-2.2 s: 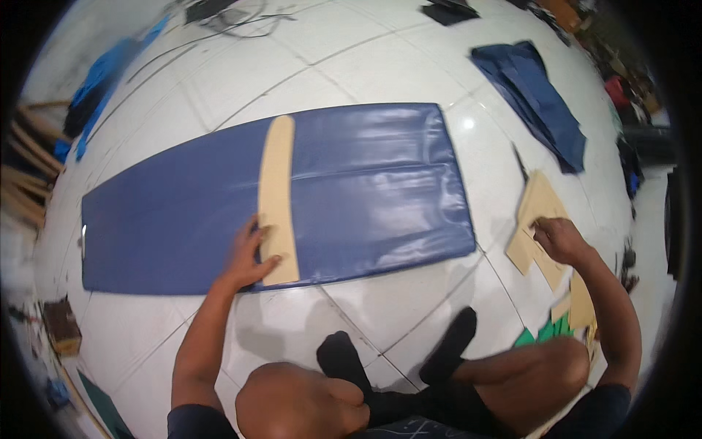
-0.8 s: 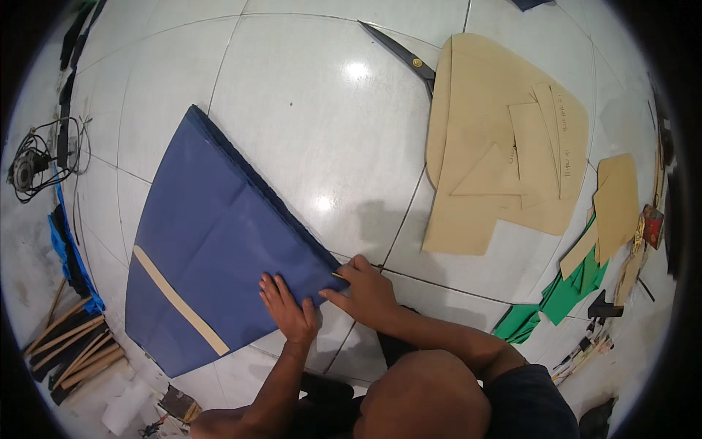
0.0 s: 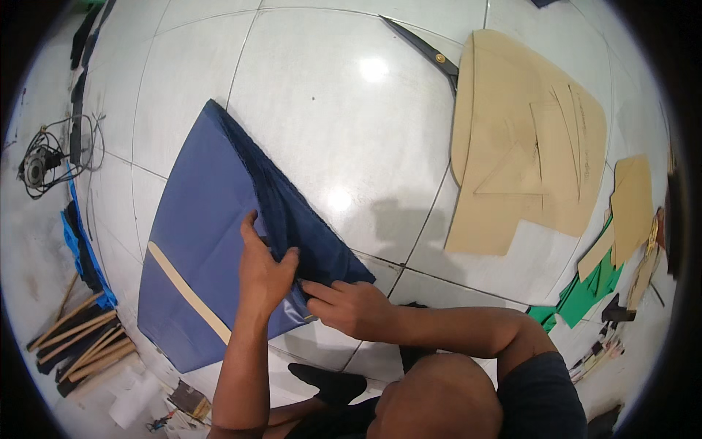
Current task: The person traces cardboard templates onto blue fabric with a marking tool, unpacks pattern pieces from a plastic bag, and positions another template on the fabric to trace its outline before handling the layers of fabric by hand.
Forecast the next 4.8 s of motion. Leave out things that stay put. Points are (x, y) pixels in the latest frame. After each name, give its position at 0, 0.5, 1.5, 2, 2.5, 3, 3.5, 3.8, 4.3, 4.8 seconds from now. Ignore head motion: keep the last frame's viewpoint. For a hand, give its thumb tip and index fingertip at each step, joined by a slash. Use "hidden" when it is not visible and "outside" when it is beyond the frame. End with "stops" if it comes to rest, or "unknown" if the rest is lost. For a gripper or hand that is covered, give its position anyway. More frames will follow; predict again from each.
folded blue fabric stack: (233, 244) (230, 244) (221, 248) stops
thin yellow marking tool: (313, 317) (396, 199) (418, 168) stops
left hand: (289, 248)/(254, 218) (262, 257)/(250, 230) (289, 242)/(279, 253) (293, 238)/(278, 254) (292, 240)/(276, 256) stops
right hand: (324, 315)/(324, 307) (401, 208)/(400, 190) (302, 265)/(307, 262) (303, 260)/(319, 263) (302, 264)/(321, 263) (305, 254)/(330, 261) (331, 239)/(339, 233) (316, 251)/(316, 243) (307, 267)/(321, 265) (319, 249)/(332, 246)

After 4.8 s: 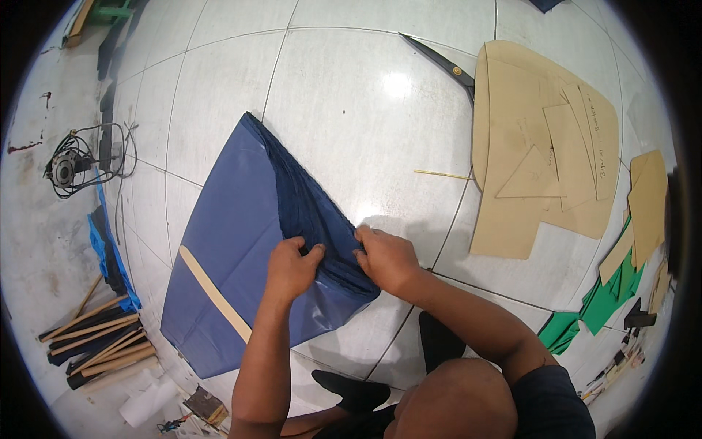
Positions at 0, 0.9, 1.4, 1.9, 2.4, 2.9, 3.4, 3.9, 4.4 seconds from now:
right hand: (351, 255)/(363, 253) (336, 269)/(351, 269) (335, 264)/(349, 256) (344, 252)/(354, 254) (335, 268)/(344, 264) (350, 255)/(363, 253) (335, 271)/(349, 267) (350, 247)/(360, 241) (338, 269)/(353, 266)

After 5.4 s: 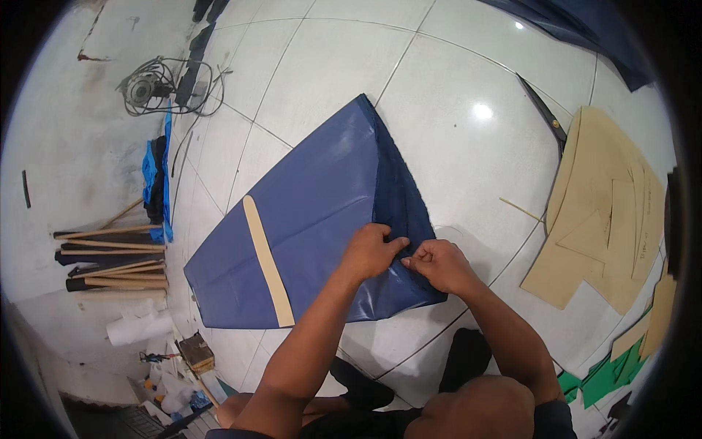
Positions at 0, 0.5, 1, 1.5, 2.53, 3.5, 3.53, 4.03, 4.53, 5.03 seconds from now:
right hand: (405, 262)/(416, 266) (423, 255)/(432, 255) (420, 251)/(428, 249) (408, 263)/(425, 269) (403, 266)/(420, 271) (402, 265)/(414, 270) (402, 264)/(415, 270) (408, 261)/(421, 264) (409, 255)/(418, 256) (406, 262)/(424, 269)

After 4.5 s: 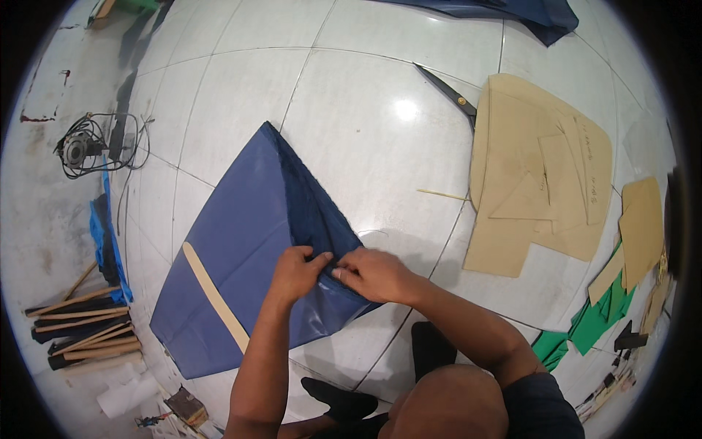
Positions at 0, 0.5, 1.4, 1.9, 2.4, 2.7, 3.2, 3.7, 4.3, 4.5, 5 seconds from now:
right hand: (344, 265)/(354, 264) (343, 272)/(364, 275) (343, 274)/(364, 275) (344, 274)/(349, 268) (341, 277)/(361, 277) (351, 266)/(367, 269) (346, 266)/(352, 258) (338, 279)/(358, 278) (355, 266)/(370, 268) (362, 255)/(372, 250) (339, 280)/(358, 277)

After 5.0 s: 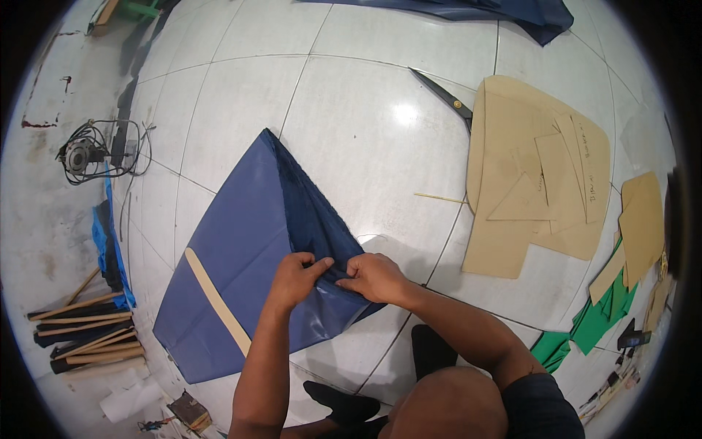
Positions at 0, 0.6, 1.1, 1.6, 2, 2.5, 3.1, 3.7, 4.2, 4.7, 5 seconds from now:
left hand: (330, 261)/(314, 278) (330, 261)/(319, 275) (329, 262)/(318, 278) (331, 262)/(315, 278) (322, 263)/(312, 282) (318, 264)/(318, 266) (295, 273)/(296, 263) (300, 265)/(300, 260) (313, 252)/(295, 242) (311, 257)/(294, 241) (307, 260)/(300, 247)
right hand: (339, 284)/(358, 282) (350, 264)/(359, 253) (344, 278)/(361, 278) (342, 288)/(359, 283) (355, 262)/(368, 251) (359, 276)/(367, 274) (368, 272)/(377, 268) (330, 282)/(333, 268) (321, 287)/(336, 284) (330, 273)/(345, 278) (356, 266)/(364, 258)

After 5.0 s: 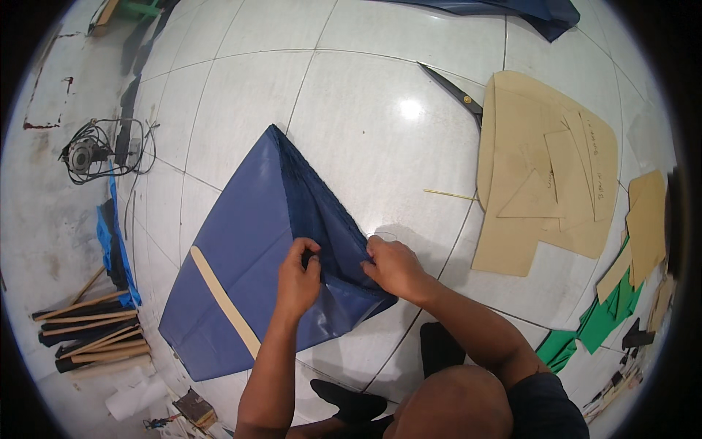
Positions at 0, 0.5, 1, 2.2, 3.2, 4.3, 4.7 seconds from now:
right hand: (364, 264)/(372, 255) (324, 280)/(340, 279) (352, 257)/(365, 259) (353, 252)/(357, 237) (337, 260)/(343, 254) (363, 254)/(370, 254) (325, 274)/(338, 273)

